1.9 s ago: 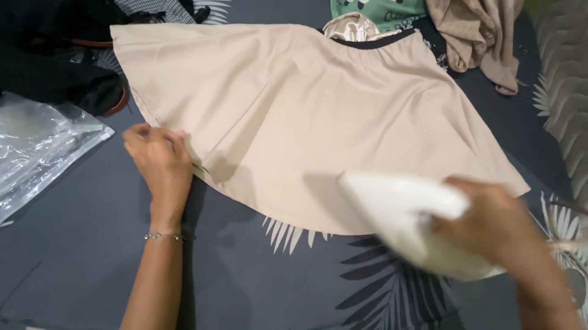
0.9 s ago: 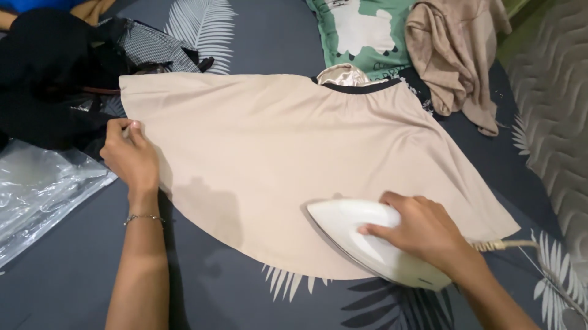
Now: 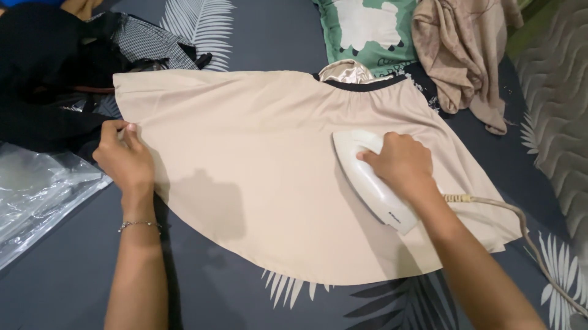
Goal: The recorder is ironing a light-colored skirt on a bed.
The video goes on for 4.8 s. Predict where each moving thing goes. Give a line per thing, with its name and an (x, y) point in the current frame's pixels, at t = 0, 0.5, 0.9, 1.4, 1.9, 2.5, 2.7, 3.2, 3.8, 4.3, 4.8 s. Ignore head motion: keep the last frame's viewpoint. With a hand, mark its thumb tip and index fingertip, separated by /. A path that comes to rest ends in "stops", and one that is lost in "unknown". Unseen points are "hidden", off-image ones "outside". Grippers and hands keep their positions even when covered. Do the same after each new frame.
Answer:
white electric iron: (375, 177) (330, 214) (283, 220) (288, 190) (310, 279) (474, 278) (577, 250) outside outside (539, 282) (396, 282)
cream flared skirt with black waistband: (299, 171) (300, 170) (303, 173) (303, 171) (300, 170) (310, 185) (310, 185) (308, 183) (308, 183) (307, 173) (310, 168)
left hand: (129, 123)/(128, 125) (128, 125)/(126, 127) (128, 125)/(127, 128) (127, 122)/(126, 125) (125, 124)/(119, 126) (223, 223)/(200, 198) (267, 270)/(273, 236) (283, 294)/(291, 275) (275, 278)/(285, 266) (211, 237)/(218, 219) (201, 217)/(208, 201)
right hand: (356, 158)/(385, 156) (312, 204)/(333, 192) (262, 220)/(293, 196) (266, 186)/(293, 167) (297, 298)/(314, 256) (465, 264)/(487, 253) (575, 255)/(587, 257) outside outside (553, 292)/(575, 280) (390, 270)/(404, 248)

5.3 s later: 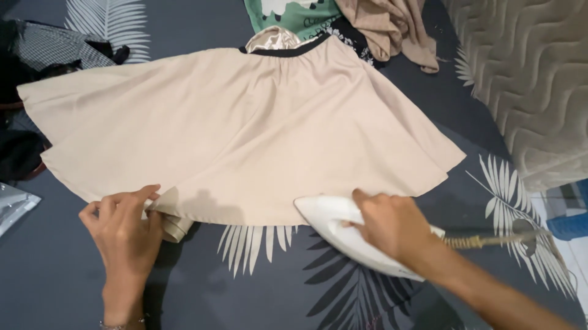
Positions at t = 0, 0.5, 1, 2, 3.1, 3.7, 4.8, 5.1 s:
white electric iron: (363, 234) (384, 232) (415, 263) (537, 169) (531, 143) (488, 148) stops
cream flared skirt with black waistband: (246, 136) (248, 132) (248, 129) (246, 141) (244, 136) (254, 138) (317, 173) (312, 178)
left hand: (151, 207)/(155, 189) (152, 209)/(157, 193) (154, 208)/(156, 193) (204, 216)/(214, 204) (241, 236)/(249, 212) (306, 231)/(316, 203) (200, 249)/(191, 237) (150, 255)/(146, 247)
right hand: (348, 217)/(362, 197) (363, 220)/(380, 198) (412, 259)/(413, 224) (513, 187)/(539, 180) (523, 163)/(542, 154) (305, 224)/(311, 195) (444, 215)/(427, 193) (453, 214)/(434, 199)

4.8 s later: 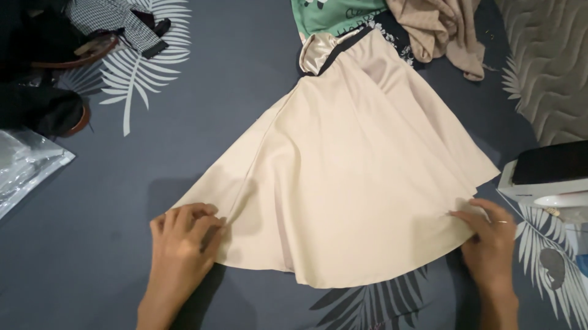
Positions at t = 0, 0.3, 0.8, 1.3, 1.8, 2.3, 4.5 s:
white electric iron: (549, 181) (549, 181) (549, 181) (549, 181) (549, 181) (549, 181) (409, 143)
cream flared skirt with black waistband: (345, 174) (338, 179) (335, 176) (335, 167) (336, 168) (336, 168) (325, 161)
left hand: (222, 234)/(215, 221) (175, 232)/(172, 224) (201, 204)/(170, 182) (169, 195)/(160, 196) (173, 182)/(155, 165) (265, 164)/(252, 136) (208, 168)/(191, 152)
right hand: (473, 236)/(458, 211) (483, 236)/(463, 219) (379, 156)/(368, 136) (308, 84)/(291, 80) (284, 110)/(280, 70) (291, 125)/(285, 102) (420, 130)/(423, 96)

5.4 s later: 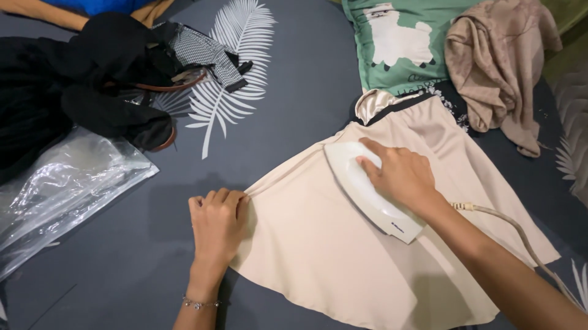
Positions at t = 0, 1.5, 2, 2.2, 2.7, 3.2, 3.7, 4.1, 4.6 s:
white electric iron: (377, 188) (354, 190) (352, 180) (336, 162) (305, 180) (283, 190) (268, 207) (383, 177) (494, 209)
cream flared skirt with black waistband: (390, 220) (370, 227) (370, 227) (370, 227) (370, 227) (362, 226) (359, 225) (365, 241) (370, 232)
left hand: (245, 197)/(241, 200) (292, 253)/(302, 243) (273, 229)/(267, 206) (270, 230)/(265, 210) (257, 252)/(250, 223) (192, 254)/(183, 250) (188, 243)/(186, 247) (209, 251)/(209, 247) (310, 285)/(305, 270)
right hand: (360, 162)/(360, 141) (340, 169)/(336, 148) (339, 171)/(349, 146) (335, 161)/(338, 134) (316, 179)/(299, 160) (296, 188)/(276, 173) (280, 206)/(261, 187) (378, 171)/(382, 150) (488, 195)/(505, 176)

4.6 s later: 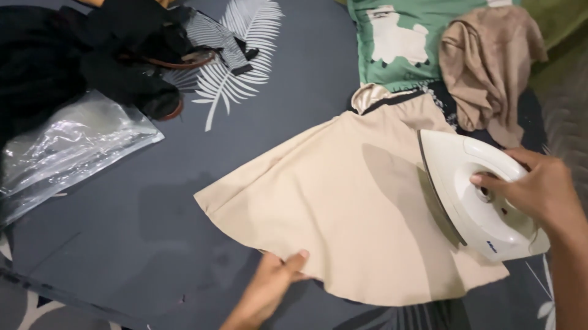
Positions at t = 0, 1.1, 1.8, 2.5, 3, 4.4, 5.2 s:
white electric iron: (480, 194) (550, 231) (562, 265) outside outside outside (419, 244)
cream flared skirt with black waistband: (363, 202) (397, 221) (397, 221) (377, 214) (366, 218) (366, 217) (399, 207)
right hand: (475, 181)/(493, 166) (550, 218)/(581, 202) (561, 249)/outside outside outside outside (404, 228)/(401, 193)

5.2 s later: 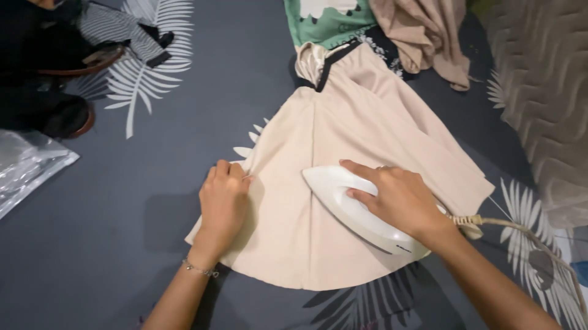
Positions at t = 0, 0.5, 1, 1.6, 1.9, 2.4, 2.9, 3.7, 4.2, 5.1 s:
white electric iron: (367, 207) (351, 204) (347, 188) (344, 187) (346, 212) (344, 181) (347, 180) (352, 229) (386, 273) (446, 211)
cream flared skirt with black waistband: (345, 174) (340, 170) (340, 169) (341, 170) (342, 170) (342, 171) (341, 170) (338, 171) (340, 182) (336, 206)
left hand: (250, 178)/(239, 178) (225, 174)/(222, 180) (225, 178)/(224, 181) (224, 177)/(224, 180) (225, 177)/(224, 178) (225, 178)/(224, 179) (222, 179)/(222, 179) (221, 176)/(219, 178) (250, 217)/(247, 214) outside
right hand: (350, 195)/(342, 160) (337, 202)/(322, 167) (327, 172)/(326, 143) (322, 177)/(340, 160) (336, 217)/(336, 185) (320, 168)/(348, 154) (324, 168)/(347, 152) (332, 230)/(355, 206) (380, 277)/(385, 238) (439, 197)/(467, 191)

